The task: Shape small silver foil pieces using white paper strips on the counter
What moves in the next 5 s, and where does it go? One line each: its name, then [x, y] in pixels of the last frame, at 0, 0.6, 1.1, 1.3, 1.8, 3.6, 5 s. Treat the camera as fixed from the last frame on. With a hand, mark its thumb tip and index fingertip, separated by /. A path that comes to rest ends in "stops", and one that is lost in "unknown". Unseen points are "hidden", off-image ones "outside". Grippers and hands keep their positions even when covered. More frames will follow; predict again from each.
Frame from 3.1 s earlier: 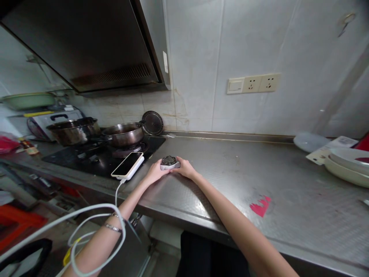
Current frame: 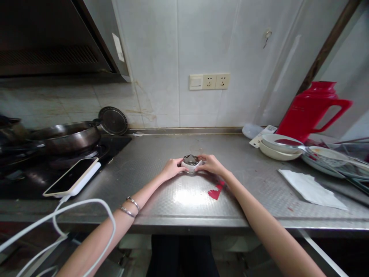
small white paper strip: [191, 168] [192, 168] [191, 165] [192, 154] [189, 155] [191, 162] hidden
left hand: [188, 170]/[189, 163] [188, 172]/[188, 161] [186, 168]/[181, 151] [183, 155]/[180, 149] [188, 157]/[189, 154] [196, 173]/[189, 151] [196, 172]/[192, 157]
right hand: [195, 170]/[194, 159] [198, 169]/[198, 161] [198, 163]/[201, 164] [199, 155]/[200, 157] [194, 154]/[193, 152] [197, 164]/[194, 167] unknown

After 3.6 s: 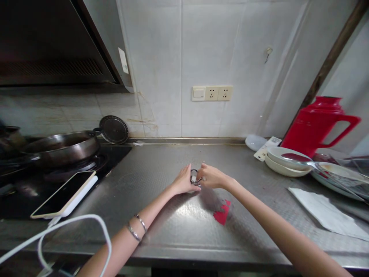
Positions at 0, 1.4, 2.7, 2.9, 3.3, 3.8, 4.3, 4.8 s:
left hand: [201, 192]/[192, 165] [200, 191]/[195, 173] [201, 191]/[194, 174] [201, 190]/[194, 173] [199, 186]/[194, 166] [200, 189]/[197, 165] [203, 187]/[198, 164] [191, 165]/[193, 167]

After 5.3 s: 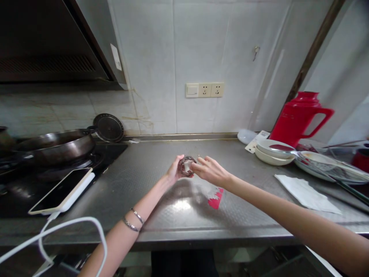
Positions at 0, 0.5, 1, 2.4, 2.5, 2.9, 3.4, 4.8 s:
left hand: [184, 157]/[192, 163] [178, 156]/[187, 159] [187, 157]/[194, 163] [196, 155]/[198, 163] [195, 156]/[198, 161] [189, 154]/[196, 157] [186, 153]/[197, 154] [192, 158]/[196, 162]
right hand: [196, 170]/[195, 172] [184, 176]/[182, 173] [198, 174]/[196, 175] [199, 171]/[201, 173] [200, 170]/[201, 172] [201, 176]/[192, 171] [198, 173]/[191, 170] [200, 170]/[200, 172]

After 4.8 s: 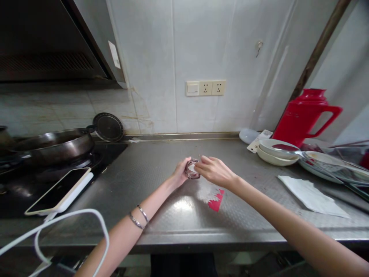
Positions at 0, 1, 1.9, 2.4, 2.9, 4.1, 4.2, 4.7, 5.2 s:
small faceted glass dish: [193, 168] [193, 166] [190, 169] [189, 164] [187, 167] [186, 164] stops
small white paper strip: [193, 167] [190, 168] [191, 169] [188, 166] [187, 173] hidden hidden [187, 168] [184, 164]
left hand: [192, 158]/[195, 162] [188, 156]/[192, 156] [190, 157]/[194, 164] [186, 155]/[190, 157] [184, 153]/[193, 157] [181, 154]/[190, 156] [182, 155]/[190, 160] [184, 155]/[187, 160] [181, 154]/[187, 158]
right hand: [199, 171]/[199, 172] [193, 177]/[186, 178] [198, 177]/[191, 180] [189, 174]/[185, 176] [193, 177]/[190, 179] [190, 174]/[185, 174] [190, 175]/[185, 175] [194, 174]/[191, 174] [186, 167]/[184, 175]

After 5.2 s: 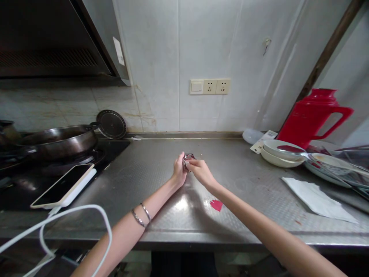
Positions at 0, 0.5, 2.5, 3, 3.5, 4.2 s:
small faceted glass dish: [189, 162] [189, 163] [189, 171] hidden hidden hidden
small white paper strip: [187, 163] [191, 166] [187, 173] [189, 170] [191, 149] [184, 154]
right hand: [189, 166]/[187, 174] [194, 172]/[189, 176] [194, 175]/[195, 183] [194, 176]/[194, 179] [196, 153]/[194, 153] [191, 157]/[186, 156]

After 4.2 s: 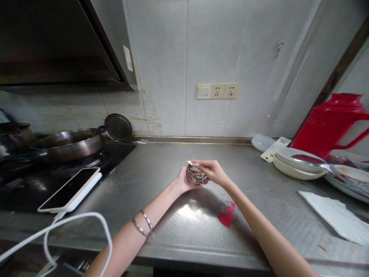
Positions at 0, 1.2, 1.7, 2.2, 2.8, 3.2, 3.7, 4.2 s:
small faceted glass dish: hidden [190, 170] [193, 171] [196, 171] [197, 181] [198, 180] [198, 178] [196, 172]
small white paper strip: [190, 162] [196, 165] [189, 174] [182, 175] [186, 169] [190, 166] [192, 166] [198, 164]
right hand: [197, 166]/[192, 164] [201, 170]/[195, 169] [196, 182]/[187, 177] [190, 184]/[180, 178] [193, 174]/[184, 171] [200, 172]/[190, 168] [203, 171]/[193, 168] [206, 170]/[198, 165]

